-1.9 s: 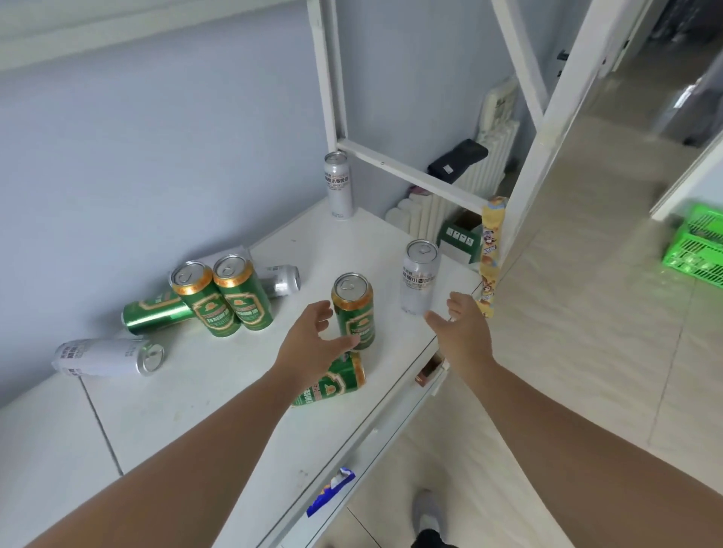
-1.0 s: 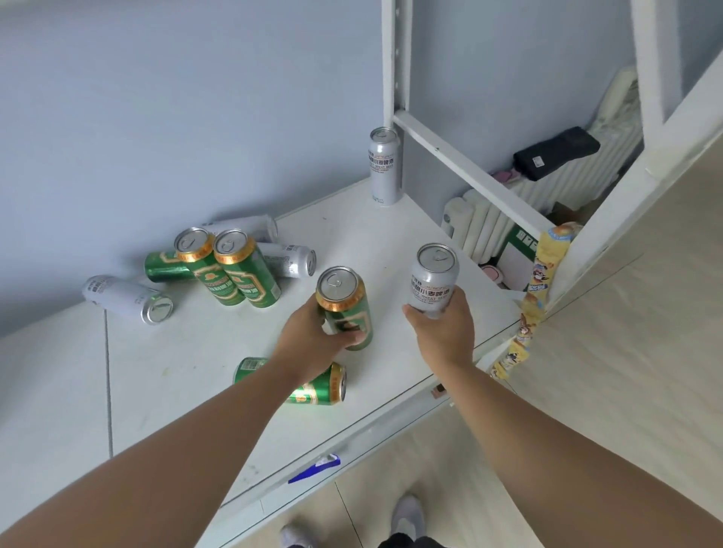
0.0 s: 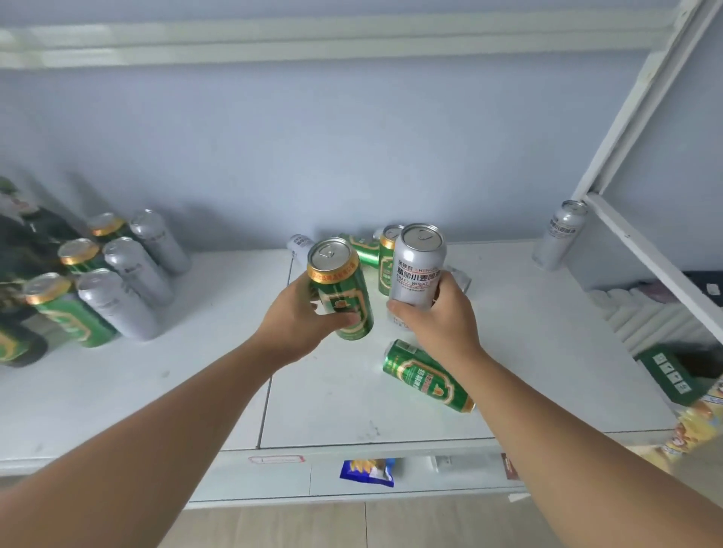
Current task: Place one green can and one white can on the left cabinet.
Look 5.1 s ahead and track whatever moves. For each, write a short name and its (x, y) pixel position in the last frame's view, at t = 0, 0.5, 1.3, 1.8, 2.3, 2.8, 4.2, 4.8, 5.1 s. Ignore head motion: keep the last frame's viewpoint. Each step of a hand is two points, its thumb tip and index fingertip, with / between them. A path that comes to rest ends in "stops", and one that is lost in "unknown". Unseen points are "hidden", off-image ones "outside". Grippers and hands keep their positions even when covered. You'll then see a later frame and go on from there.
green beer can with gold rim: (340, 289) (154, 351) (72, 355) (36, 355) (28, 361) (39, 350) stops
white beer can: (416, 272) (258, 324) (171, 315) (118, 321) (78, 335) (89, 340) stops
left hand: (354, 318)/(342, 287) (174, 381)/(162, 342) (91, 383)/(81, 352) (45, 382)/(40, 349) (30, 384)/(34, 352) (42, 375)/(39, 346) (37, 384)/(40, 353) (66, 402)/(50, 377) (170, 417)/(161, 386)
right hand: (391, 305)/(417, 284) (238, 356)/(273, 327) (162, 349)/(192, 318) (106, 352)/(142, 325) (75, 366)/(101, 341) (83, 371)/(109, 343) (97, 375)/(149, 341) (179, 392)/(224, 362) (270, 410)/(305, 379)

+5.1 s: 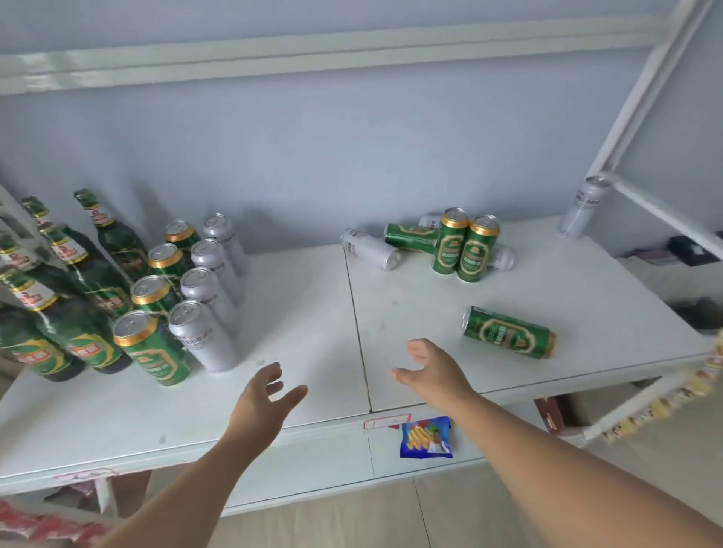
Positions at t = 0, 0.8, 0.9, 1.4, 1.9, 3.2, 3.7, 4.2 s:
white beer can: (371, 249) (371, 249) (371, 249) (371, 249) (377, 248) (335, 279) (328, 293) (326, 288)
green beer can with gold rim: (478, 249) (478, 249) (478, 249) (478, 249) (478, 250) (452, 256) (411, 267) (401, 266)
left hand: (304, 386)/(280, 365) (387, 293)/(374, 281) (384, 282)/(373, 271) (392, 250)/(375, 259) (387, 230)/(366, 242) (346, 298)/(334, 278) (333, 313)/(325, 287) (345, 304)/(321, 287)
right hand: (391, 370)/(408, 344) (463, 295)/(479, 282) (460, 288)/(476, 276) (480, 258)/(498, 248) (470, 259)/(484, 250) (435, 269)/(449, 252) (396, 285)/(407, 270) (388, 284)/(399, 266)

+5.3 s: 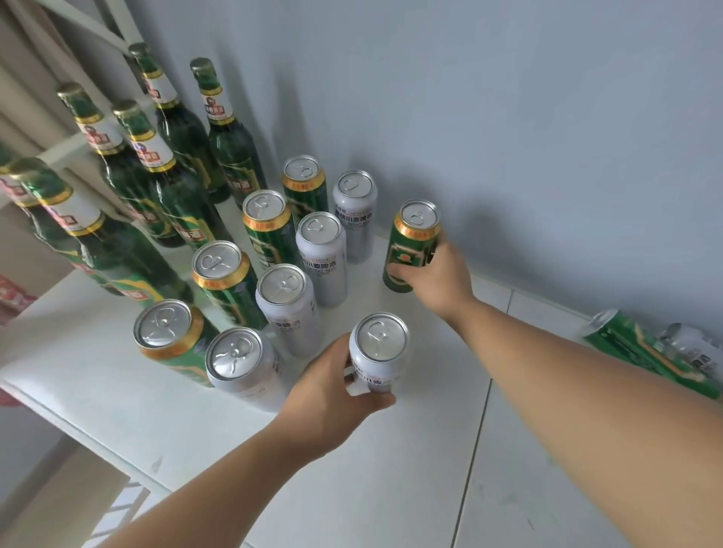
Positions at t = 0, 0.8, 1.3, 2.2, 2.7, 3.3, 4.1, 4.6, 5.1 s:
white beer can: (378, 354) (395, 333) (465, 289) (473, 267) stops
left hand: (391, 397)/(383, 347) (401, 378)/(396, 329) (470, 331)/(456, 290) (477, 300)/(462, 272) (466, 334)/(437, 295) (606, 493)/(596, 450) outside outside outside
right hand: (390, 268)/(409, 243) (413, 280)/(449, 256) (531, 349)/(546, 340) (560, 391)/(577, 367) (616, 448)/(631, 415) outside outside outside outside

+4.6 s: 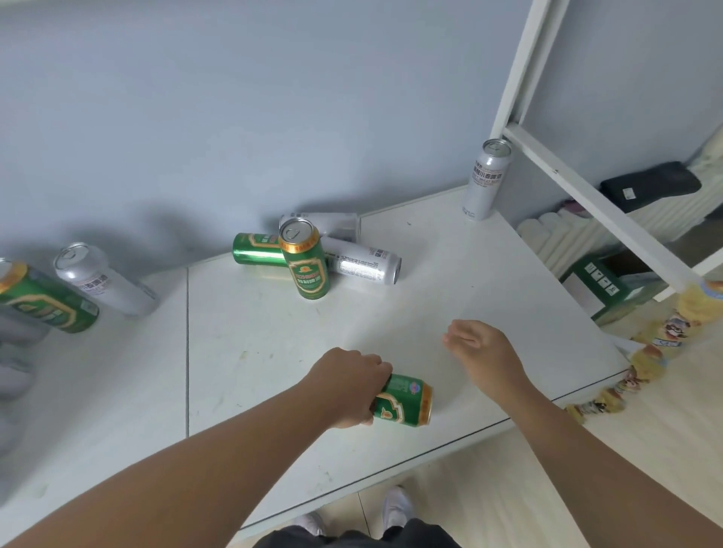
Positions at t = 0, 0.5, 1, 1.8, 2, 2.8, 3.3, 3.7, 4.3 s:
green beer can with gold rim: (387, 399) (344, 343) (304, 349) (307, 337) (304, 340) (303, 347) (302, 348) (285, 335) (146, 337)
white beer can: (361, 262) (361, 262) (360, 257) (384, 260) (376, 265) (378, 265) (383, 260) (369, 271) (226, 288)
left hand: (375, 408)/(382, 375) (337, 373)/(328, 332) (306, 369)/(283, 338) (310, 363)/(289, 328) (310, 365)/(286, 330) (311, 374)/(285, 333) (321, 371)/(281, 341) (307, 359)/(273, 344) (168, 361)/(138, 343)
right hand: (444, 337)/(449, 325) (385, 285)/(410, 270) (365, 282)/(379, 262) (382, 263)/(391, 224) (375, 272)/(382, 232) (371, 291)/(383, 254) (358, 289)/(392, 276) (351, 306)/(377, 290) (214, 333)/(235, 301)

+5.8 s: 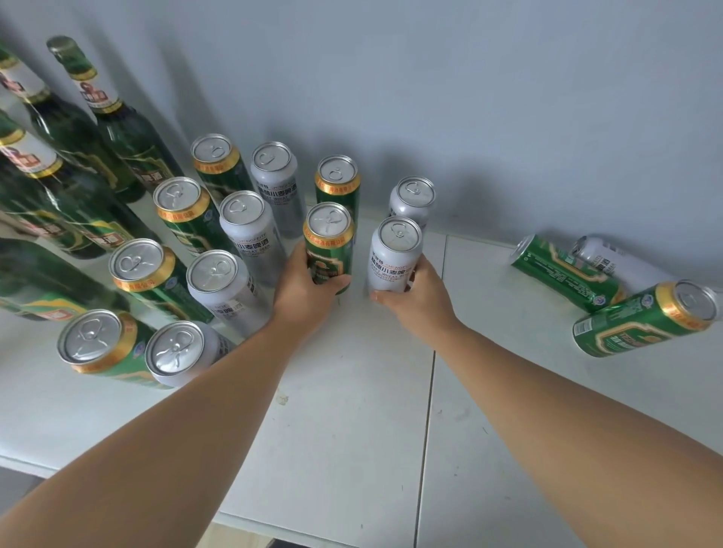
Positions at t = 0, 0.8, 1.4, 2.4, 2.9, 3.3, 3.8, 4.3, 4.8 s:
green beer can with gold rim: (644, 319) (644, 319) (644, 319) (644, 317) (636, 313) (636, 312) (628, 313) (587, 334) (486, 391)
white beer can: (627, 267) (627, 267) (627, 267) (627, 267) (607, 265) (600, 264) (667, 285) (656, 287) (558, 346)
left hand: (348, 278)/(326, 246) (352, 315)/(324, 290) (521, 365)/(494, 333) (673, 357)/(625, 300) (662, 349)/(630, 307) (660, 347)/(626, 308) (654, 353)/(627, 321) (631, 372)/(589, 334) (527, 437)/(485, 394)
right hand: (373, 295)/(391, 263) (445, 338)/(467, 315) (604, 398)/(609, 368) (679, 330)/(689, 300) (626, 281)/(639, 277) (621, 285)/(631, 274) (674, 314)/(690, 299) (653, 322)/(674, 291) (547, 393)/(572, 348)

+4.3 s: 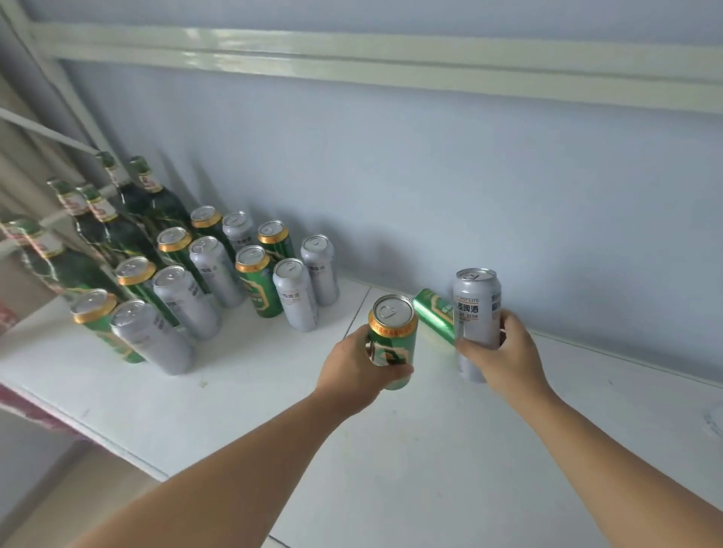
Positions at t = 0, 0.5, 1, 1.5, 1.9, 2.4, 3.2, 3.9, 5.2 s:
green beer can with gold rim: (392, 340) (295, 368) (167, 367) (187, 333) (215, 311) (229, 305) stops
white beer can: (477, 321) (377, 351) (268, 364) (257, 343) (269, 335) (270, 328) (273, 322) stops
left hand: (411, 368)/(392, 340) (313, 398)/(298, 368) (184, 395)/(179, 364) (203, 357)/(198, 335) (232, 334)/(224, 313) (242, 331)/(238, 310) (246, 330)/(243, 304) (234, 365)/(237, 337) (427, 388)/(426, 354)
right hand: (456, 342)/(478, 321) (349, 378)/(377, 348) (234, 389)/(264, 364) (229, 368)/(261, 341) (250, 357)/(274, 334) (251, 351)/(277, 327) (259, 345)/(284, 323) (282, 359)/(323, 344) (534, 464)/(571, 456)

